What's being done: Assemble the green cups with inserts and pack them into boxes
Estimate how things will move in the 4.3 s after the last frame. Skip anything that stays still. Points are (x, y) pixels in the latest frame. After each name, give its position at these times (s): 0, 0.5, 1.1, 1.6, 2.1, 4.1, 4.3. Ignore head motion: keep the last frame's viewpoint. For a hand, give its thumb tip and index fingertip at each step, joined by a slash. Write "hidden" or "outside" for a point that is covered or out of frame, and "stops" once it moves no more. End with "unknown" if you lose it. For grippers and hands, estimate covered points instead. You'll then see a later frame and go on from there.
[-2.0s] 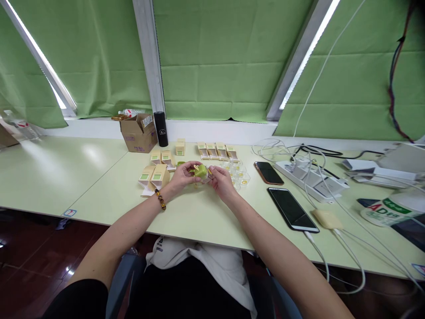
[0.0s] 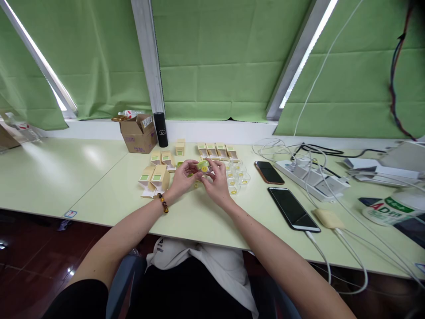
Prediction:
green-lidded clear cup: (204, 167) (207, 163) (212, 163) (202, 168) (204, 183) (205, 194) (205, 194)
left hand: (204, 172)/(198, 164) (199, 170)/(200, 161) (197, 168)/(197, 164) (203, 171)/(198, 160) (204, 188)/(207, 176) unknown
right hand: (199, 176)/(204, 158) (211, 164)/(212, 161) (221, 160)/(211, 165) (201, 176)/(208, 163) (222, 172)/(227, 158) (224, 166)/(227, 158) (223, 165)/(226, 157)

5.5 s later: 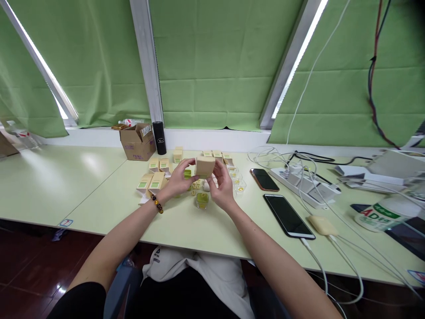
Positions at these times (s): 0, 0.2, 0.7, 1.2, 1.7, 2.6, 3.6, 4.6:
small tan cardboard box: (205, 167) (202, 177) (199, 183) (200, 171) (196, 172) (197, 171) (197, 175) (196, 171)
left hand: (199, 175)/(197, 160) (191, 178)/(196, 170) (188, 180)/(194, 178) (195, 182)/(190, 162) (191, 174)/(188, 164) (195, 180)/(194, 163) (197, 177)/(195, 166) (196, 182)/(194, 162)
right hand: (206, 176)/(212, 160) (206, 181)/(206, 172) (208, 182)/(204, 180) (203, 180)/(208, 167) (203, 177)/(203, 169) (205, 177)/(201, 167) stops

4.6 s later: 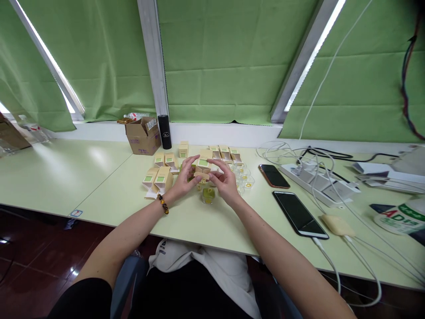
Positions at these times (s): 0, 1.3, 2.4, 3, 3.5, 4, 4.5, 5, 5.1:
green-lidded clear cup: (209, 195) (209, 195) (209, 195) (209, 195) (209, 193) (220, 168) (215, 171) (204, 180) (204, 180)
small tan cardboard box: (203, 166) (200, 167) (200, 155) (191, 161) (192, 185) (203, 193) (202, 194) stops
left hand: (202, 176)/(200, 156) (202, 173)/(199, 158) (198, 168)/(196, 155) (195, 165)/(187, 156) (192, 190)/(186, 178) (202, 202)/(197, 180) (200, 184)/(204, 183) (198, 184)/(202, 177) (194, 185)/(200, 174)
right hand: (207, 173)/(207, 161) (205, 174)/(205, 163) (201, 182)/(195, 170) (210, 178)/(210, 182) (210, 197)/(209, 189) (216, 170)/(218, 165) (214, 172)/(215, 168) (204, 183)/(201, 176) (204, 184)/(201, 176)

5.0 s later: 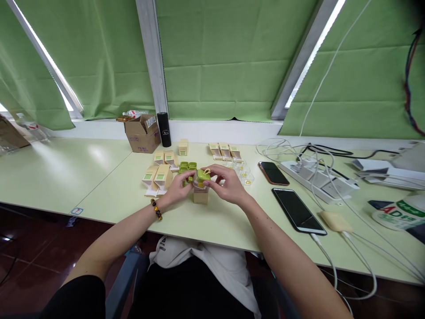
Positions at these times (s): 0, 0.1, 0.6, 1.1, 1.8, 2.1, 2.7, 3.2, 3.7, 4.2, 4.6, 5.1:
green-lidded clear cup: (203, 177) (203, 178) (202, 183) (200, 189) (199, 190) (201, 189) hidden hidden hidden hidden hidden hidden
left hand: (197, 182)/(201, 175) (194, 182)/(199, 172) (191, 186)/(200, 171) (190, 187)/(200, 171) (190, 186)/(200, 170) (193, 183)/(200, 172) (197, 185)/(196, 174) (196, 186)/(197, 184) (195, 186)/(197, 184) (198, 189)/(198, 188) (197, 191)/(197, 191) (197, 191)/(197, 194)
right hand: (203, 181)/(200, 174) (203, 182)/(200, 173) (204, 188)/(203, 183) (204, 185)/(202, 190) (203, 187)/(201, 193) (212, 175)/(209, 171) (206, 184)/(206, 171) (206, 187)/(203, 175) (208, 185)/(204, 183) (205, 190)/(205, 188) (207, 191)/(206, 192) (208, 191)/(205, 194)

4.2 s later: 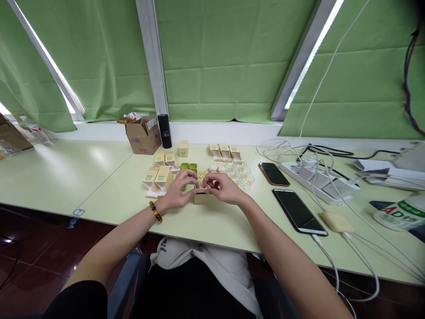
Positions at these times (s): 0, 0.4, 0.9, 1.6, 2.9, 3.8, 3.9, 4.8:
small tan cardboard box: (201, 194) (201, 194) (201, 194) (202, 194) (201, 192) (195, 149) stops
left hand: (199, 190)/(198, 189) (198, 192)/(198, 192) (198, 192)/(198, 195) (191, 185)/(196, 183) (201, 199)/(208, 181) (195, 155)/(200, 148) (195, 157)/(199, 149) (202, 160)/(201, 152)
right hand: (206, 191)/(206, 189) (208, 193)/(207, 193) (208, 192)/(206, 196) (213, 193)/(205, 177) (221, 178)/(214, 168) (218, 179)/(212, 167) (218, 179)/(211, 168) (215, 183)/(207, 171)

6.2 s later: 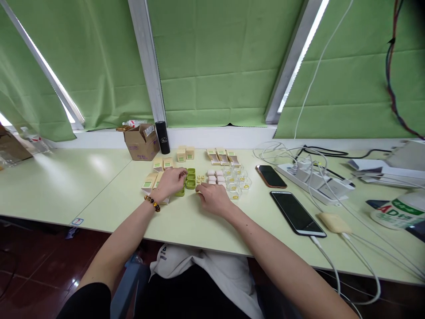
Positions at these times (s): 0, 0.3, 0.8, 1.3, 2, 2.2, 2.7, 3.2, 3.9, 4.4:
green square cup lid: (180, 192) (179, 190) (179, 186) (187, 190) (206, 168) (205, 170) (205, 171) (204, 174) (194, 167) (193, 169)
left hand: (185, 175)/(188, 176) (184, 182)/(188, 182) (181, 191)/(178, 192) (185, 188)/(183, 195) (204, 171)/(203, 172) (203, 176)/(203, 176) (202, 176)/(196, 169) (198, 180)/(204, 168) (197, 173)/(197, 159) (191, 168)/(196, 168)
right hand: (203, 195)/(199, 193) (209, 188)/(207, 190) (208, 187)/(206, 189) (208, 186)/(206, 187) (202, 178)/(211, 167) (202, 179)/(210, 168) (204, 179)/(210, 168) (205, 178)/(205, 169) (205, 180)/(204, 179) (199, 191)/(199, 191)

